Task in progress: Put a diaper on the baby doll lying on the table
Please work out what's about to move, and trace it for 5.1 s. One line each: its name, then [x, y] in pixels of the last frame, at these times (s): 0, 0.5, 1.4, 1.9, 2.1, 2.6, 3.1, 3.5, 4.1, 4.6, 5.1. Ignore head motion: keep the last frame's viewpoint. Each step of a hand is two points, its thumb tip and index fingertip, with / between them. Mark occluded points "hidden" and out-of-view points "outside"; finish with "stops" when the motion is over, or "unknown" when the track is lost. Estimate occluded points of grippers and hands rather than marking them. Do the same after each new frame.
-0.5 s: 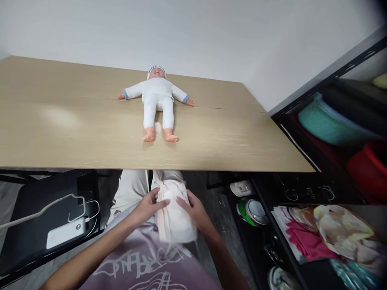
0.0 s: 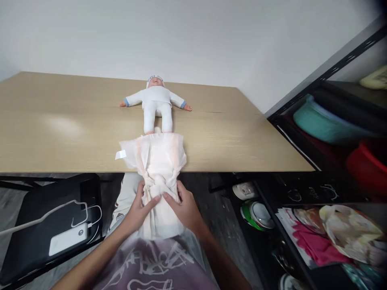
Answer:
baby doll in white outfit: [157, 102] [157, 102] [157, 102] [157, 100] [155, 95] [154, 94] [149, 96] [152, 100] [155, 103] stops
white disposable diaper: [159, 184] [160, 188] [156, 174] [156, 168] [160, 172] [159, 134] [154, 127] [152, 123] [152, 123] [154, 117] [155, 101]
left hand: [160, 195]/[154, 185] [161, 197]/[154, 188] [143, 136]/[164, 126] [170, 133]/[173, 131] [173, 115]/[177, 107] [170, 97]/[172, 88] [165, 111]/[167, 101] [155, 131]/[159, 121] [139, 134]/[149, 132] [149, 131]/[148, 130] [150, 91]/[149, 97]
right hand: [163, 193]/[168, 193] [170, 186]/[173, 170] [147, 168]/[151, 151] [148, 167]/[150, 150] [151, 155]/[148, 143] [151, 118]/[150, 113] [159, 121]/[160, 120] [166, 126]/[158, 116] [179, 134]/[171, 133] [170, 135]/[167, 133] [163, 92]/[163, 99]

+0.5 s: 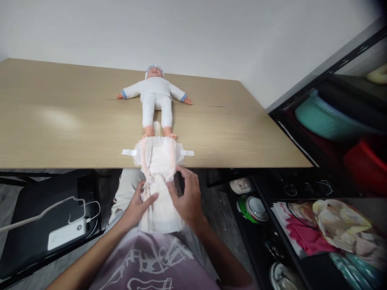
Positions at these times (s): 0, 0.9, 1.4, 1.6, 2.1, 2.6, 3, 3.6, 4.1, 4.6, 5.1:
baby doll in white outfit: [155, 93] [155, 93] [156, 92] [154, 86] [153, 85] [148, 87] [151, 92] [154, 96] stops
white disposable diaper: [160, 184] [154, 170] [155, 164] [159, 168] [158, 128] [153, 121] [151, 116] [151, 116] [153, 110] [154, 93] [154, 98]
left hand: [160, 193]/[153, 183] [141, 130]/[163, 120] [170, 127]/[173, 125] [174, 108]/[177, 99] [170, 88]/[172, 78] [165, 103]/[167, 92] [154, 124]/[158, 114] [137, 128]/[148, 126] [147, 124]/[146, 124] [148, 81]/[147, 88] [142, 92]/[143, 94]
right hand: [169, 182]/[173, 166] [146, 163]/[150, 145] [147, 162]/[148, 145] [150, 150]/[146, 138] [150, 112]/[149, 106] [158, 114]/[159, 114] [166, 120]/[157, 109] [179, 128]/[170, 127] [170, 129]/[167, 127] [162, 82]/[162, 90] [169, 96]/[172, 97]

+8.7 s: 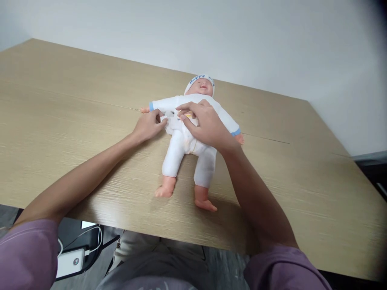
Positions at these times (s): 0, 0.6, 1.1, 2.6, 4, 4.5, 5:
left hand: [166, 121]/[161, 121] [160, 126]/[161, 119] [162, 120]/[157, 124] [185, 109]/[181, 106] [161, 119]/[157, 127] [163, 112]/[159, 122] [171, 107]/[168, 115]
right hand: [183, 118]/[175, 113] [174, 112]/[169, 104] [173, 128]/[170, 133] [188, 111]/[192, 118] [180, 119]/[176, 104] [178, 126]/[174, 132] [174, 124]/[172, 128]

